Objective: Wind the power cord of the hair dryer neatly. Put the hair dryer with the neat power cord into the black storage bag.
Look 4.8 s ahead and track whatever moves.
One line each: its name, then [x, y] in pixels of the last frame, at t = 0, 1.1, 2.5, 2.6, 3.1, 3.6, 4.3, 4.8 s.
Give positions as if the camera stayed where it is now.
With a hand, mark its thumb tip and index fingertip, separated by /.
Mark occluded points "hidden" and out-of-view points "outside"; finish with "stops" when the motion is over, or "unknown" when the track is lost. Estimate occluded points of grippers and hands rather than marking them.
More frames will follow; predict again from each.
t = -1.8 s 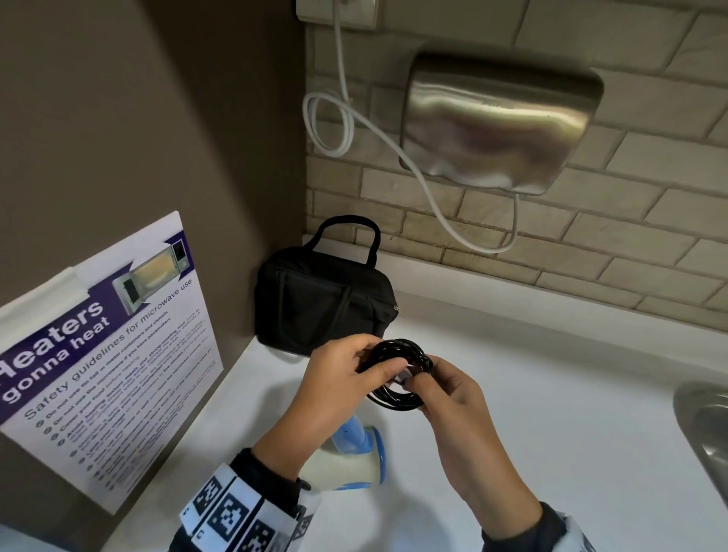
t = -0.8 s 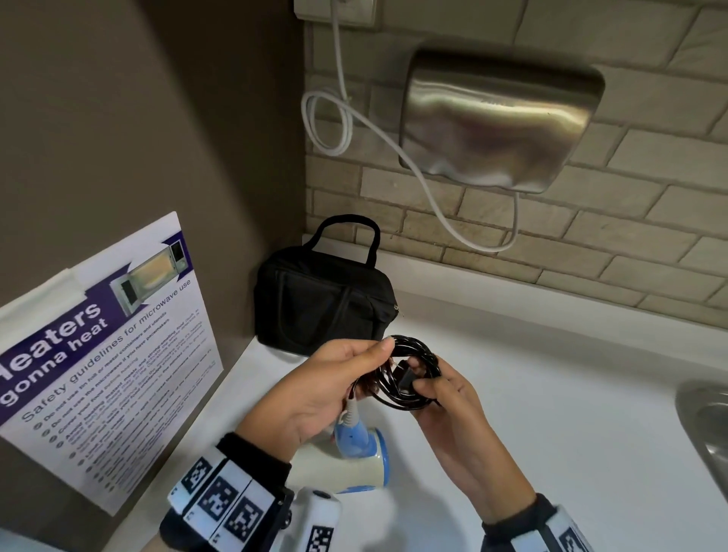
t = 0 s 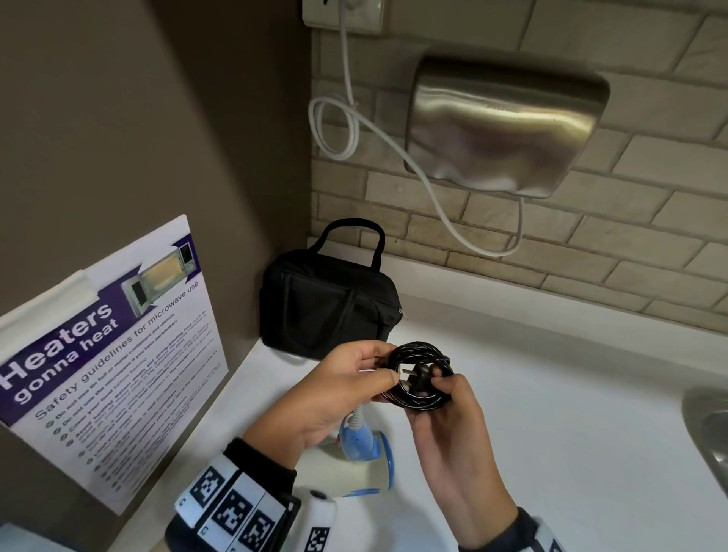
white and blue hair dryer: [351, 464] [357, 457] [370, 426] [373, 429] [383, 441] [384, 438] [374, 443] [374, 443]
coiled black power cord: [416, 376] [416, 361] [503, 437] [507, 453] [499, 480] stops
left hand: [399, 376]/[412, 358] [387, 353]/[405, 323] [441, 426]/[451, 391] [439, 436]/[456, 405] [435, 461]/[444, 459] [442, 457]/[438, 458] [315, 441]/[326, 442] [286, 421]/[300, 411]
right hand: [426, 375]/[407, 358] [431, 368]/[407, 354] [498, 446]/[511, 434] [500, 463]/[512, 457] [508, 496]/[516, 489] [508, 499]/[530, 483] [396, 437]/[393, 414] [349, 288]/[349, 300]

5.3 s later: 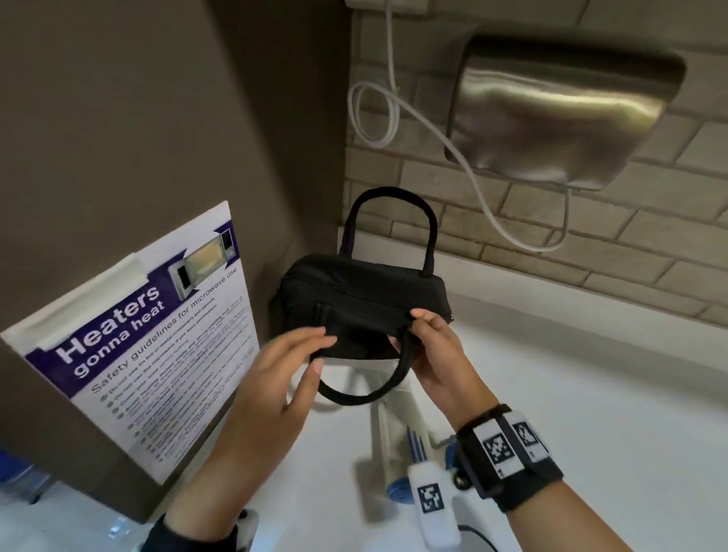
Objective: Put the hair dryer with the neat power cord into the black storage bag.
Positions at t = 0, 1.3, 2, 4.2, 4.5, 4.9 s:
white and blue hair dryer: [402, 438] [402, 438] [402, 438] [402, 438] [441, 458] [441, 457]
coiled black power cord: [537, 483] [537, 483] [537, 483] [517, 482] [500, 473] [513, 477]
black storage bag: [362, 307] [291, 430] [287, 434] [290, 415] stops
left hand: [319, 363]/[338, 340] [281, 381]/[279, 407] [277, 377]/[248, 419] [474, 464]/[470, 422] [422, 429]/[391, 390] [463, 464]/[395, 394]
right hand: [410, 324]/[409, 313] [358, 332]/[351, 335] [312, 355]/[307, 358] [516, 456]/[539, 452] [504, 466]/[520, 461] [520, 461]/[522, 461]

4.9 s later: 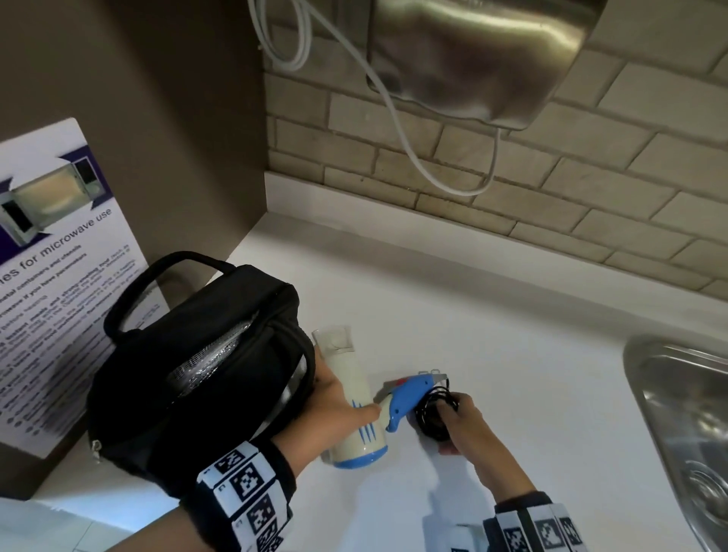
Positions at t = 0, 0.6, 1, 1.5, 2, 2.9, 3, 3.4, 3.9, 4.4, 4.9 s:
white and blue hair dryer: [356, 402] [405, 365] [328, 331] [208, 303] [195, 368] [224, 377] [226, 376] [228, 382] [225, 380] [161, 362] hidden
coiled black power cord: [435, 413] [467, 380] [429, 332] [324, 260] [289, 288] hidden hidden hidden hidden hidden hidden
black storage bag: [199, 376] [199, 376] [199, 376] [219, 402] [227, 395] [233, 390] [232, 390] [241, 390] [248, 386] [224, 388] [239, 391]
left hand: [380, 407]/[317, 346] [417, 408]/[384, 321] [340, 387]/[288, 260] [153, 351]/[177, 332] [144, 378]/[123, 305] [158, 338]/[169, 292] [161, 337]/[172, 291] [165, 339]/[177, 294] [168, 333]/[181, 287] [163, 323]/[180, 293] [229, 320]/[239, 289]
right hand: [438, 399]/[441, 399] [462, 342]/[441, 347] [427, 278]/[415, 292] [314, 215]/[315, 219] [255, 272]/[276, 271] [262, 304]/[280, 315] [262, 315]/[286, 308] [268, 339]/[289, 307] [264, 342]/[273, 349] [199, 355]/[210, 354] [229, 350]/[212, 366]

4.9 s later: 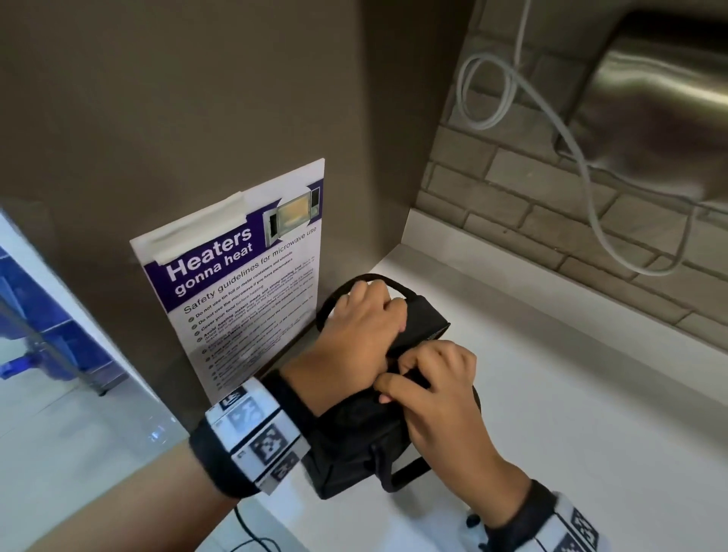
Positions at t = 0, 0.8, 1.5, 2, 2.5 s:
black storage bag: [366, 407] [369, 393] [405, 375] [383, 395] [381, 391]
left hand: [386, 343]/[400, 316] [337, 410]/[333, 428] [345, 436]/[338, 412] [339, 424]/[337, 414] [312, 445]/[309, 432]
right hand: [396, 373]/[379, 383] [392, 372]/[382, 387] [344, 402]/[341, 405] [382, 364]/[375, 365] [462, 311]/[459, 313]

